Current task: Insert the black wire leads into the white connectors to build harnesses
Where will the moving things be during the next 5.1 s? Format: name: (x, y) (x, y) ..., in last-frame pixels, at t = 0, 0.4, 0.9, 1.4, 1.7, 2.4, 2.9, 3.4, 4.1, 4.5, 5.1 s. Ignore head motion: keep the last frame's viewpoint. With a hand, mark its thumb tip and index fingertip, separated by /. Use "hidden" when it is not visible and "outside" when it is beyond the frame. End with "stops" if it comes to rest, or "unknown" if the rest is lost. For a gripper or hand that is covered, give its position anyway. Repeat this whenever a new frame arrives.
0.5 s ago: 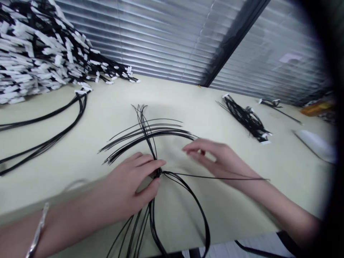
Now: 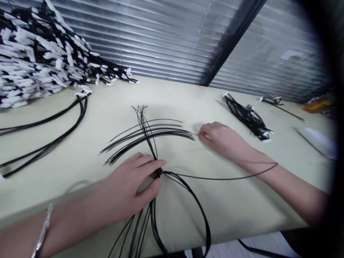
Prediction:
single black wire lead: (226, 178) (202, 203) (191, 203) (189, 201) (189, 201) hidden hidden hidden hidden hidden hidden
single black wire lead: (239, 160) (216, 92) (150, 124) (142, 130) (107, 152) (226, 188) (192, 204) (171, 213) (190, 212) (203, 203) (195, 209)
left hand: (159, 180)/(167, 165) (160, 180)/(168, 165) (160, 179)/(166, 168) (160, 179)/(163, 176) (160, 179)/(164, 173) (160, 180)/(163, 174) (160, 179)/(166, 167) (160, 179)/(165, 171) (162, 181)/(163, 178) stops
right hand: (205, 133)/(203, 135) (261, 103)/(250, 100) (169, 169)/(170, 170) (167, 168)/(165, 169) (167, 167)/(164, 169) (167, 168)/(163, 170) (168, 172)/(164, 171) (168, 172)/(164, 172) (172, 171)/(165, 175) (174, 168)/(168, 173) (174, 169)/(168, 174)

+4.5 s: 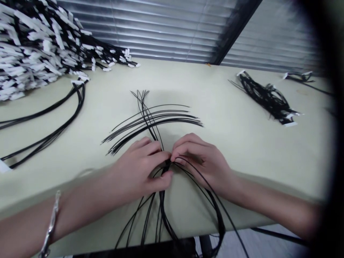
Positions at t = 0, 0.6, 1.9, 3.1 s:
single black wire lead: (215, 195) (205, 201) (243, 211) hidden
right hand: (180, 156)/(173, 162) (180, 157)/(173, 163) (176, 164)/(173, 166) unknown

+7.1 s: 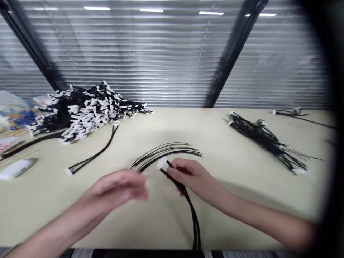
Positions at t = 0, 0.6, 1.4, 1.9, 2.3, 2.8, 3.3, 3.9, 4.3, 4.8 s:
black wire harness with white connectors: (183, 191) (151, 187) (154, 188) (156, 187) (148, 182) (138, 181) (141, 177) (151, 179) stops
small bunch of black wire leads: hidden hidden hidden hidden hidden (160, 157) (167, 165) (173, 179) (179, 173) (179, 173)
left hand: (132, 192)/(142, 178) (150, 163)/(150, 166) (160, 196)/(160, 177) (164, 208)/(169, 194) (169, 212)/(171, 199) (167, 211)/(171, 197) (163, 200)/(166, 186) (159, 197)/(165, 178) (163, 198)/(166, 181) (162, 202)/(162, 181)
right hand: (168, 168)/(176, 180) (176, 166)/(170, 164) (178, 170)/(167, 165) (179, 173)/(168, 167) (165, 162)/(159, 161) (145, 165)/(146, 170) (160, 172)/(161, 175) (168, 182)/(168, 186) (169, 181)/(168, 191) (173, 183)/(169, 192)

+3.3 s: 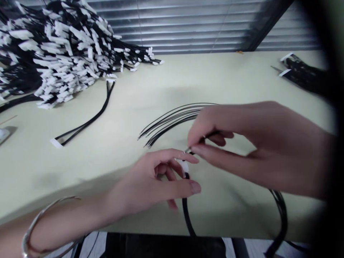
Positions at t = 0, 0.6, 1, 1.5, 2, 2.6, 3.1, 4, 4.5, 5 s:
black wire harness with white connectors: (186, 176) (184, 171) (185, 173) (184, 174) (184, 172) (183, 171) (181, 170) (183, 178) (183, 170) (182, 169)
small bunch of black wire leads: (216, 133) (213, 155) (230, 147) (227, 146) (224, 147) (220, 153) (224, 150) (222, 144) (223, 146) (224, 150)
left hand: (200, 187)/(199, 164) (189, 180)/(196, 153) (197, 184)/(196, 157) (194, 188)/(191, 157) (194, 182)/(192, 158) (194, 180)/(192, 156) (193, 176)/(189, 154) (188, 165)/(189, 152) (182, 162)/(184, 153) (181, 159)/(178, 155)
right hand: (198, 147)/(200, 151) (205, 160)/(201, 164) (209, 159)/(205, 174) (214, 162)/(207, 174) (207, 160)/(199, 166) (198, 156)/(193, 162) (216, 161)/(207, 168) (210, 157)/(198, 163) unknown

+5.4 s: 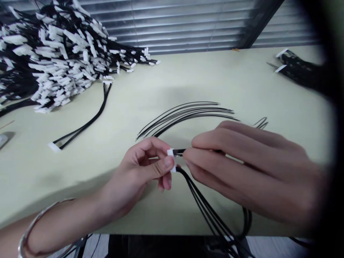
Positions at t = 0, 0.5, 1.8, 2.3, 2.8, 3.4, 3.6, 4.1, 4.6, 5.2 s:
black wire harness with white connectors: (177, 168) (176, 167) (188, 136) (189, 132) (204, 148) (185, 170) (181, 190) (197, 221) (196, 213) (196, 209)
small bunch of black wire leads: (221, 150) (233, 146) (237, 169) (242, 173) (265, 203) (280, 189) (275, 187) (273, 202) (258, 185) (263, 179)
right hand: (193, 160)/(197, 167) (200, 170)/(191, 167) (201, 130)/(186, 135) (207, 129)/(194, 141) (229, 155)/(207, 159) (220, 180)/(202, 167) (221, 185)/(208, 175) (224, 195)/(217, 198) (211, 149)/(196, 142) (234, 115)/(231, 115)

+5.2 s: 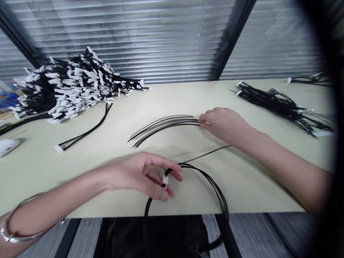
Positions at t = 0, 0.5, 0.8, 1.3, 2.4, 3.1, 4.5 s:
black wire harness with white connectors: (165, 182) (168, 181) (167, 180) (168, 177) (169, 177) stops
small bunch of black wire leads: (204, 155) (206, 147) (206, 146) (224, 141) (208, 141) stops
pair of black wire leads: (164, 120) (164, 120) (165, 121) (187, 132) (202, 137) (209, 137) (204, 138)
left hand: (168, 201)/(183, 174) (169, 192)/(185, 171) (168, 193)/(184, 170) (169, 192)/(184, 166) (169, 193)/(186, 161) (170, 191)/(184, 161) (170, 190)/(184, 159)
right hand: (203, 124)/(202, 125) (204, 124)/(203, 126) (204, 120)/(200, 122) (177, 163)/(176, 160) (173, 165)/(175, 168) (175, 166)/(175, 171) (172, 165)/(174, 168)

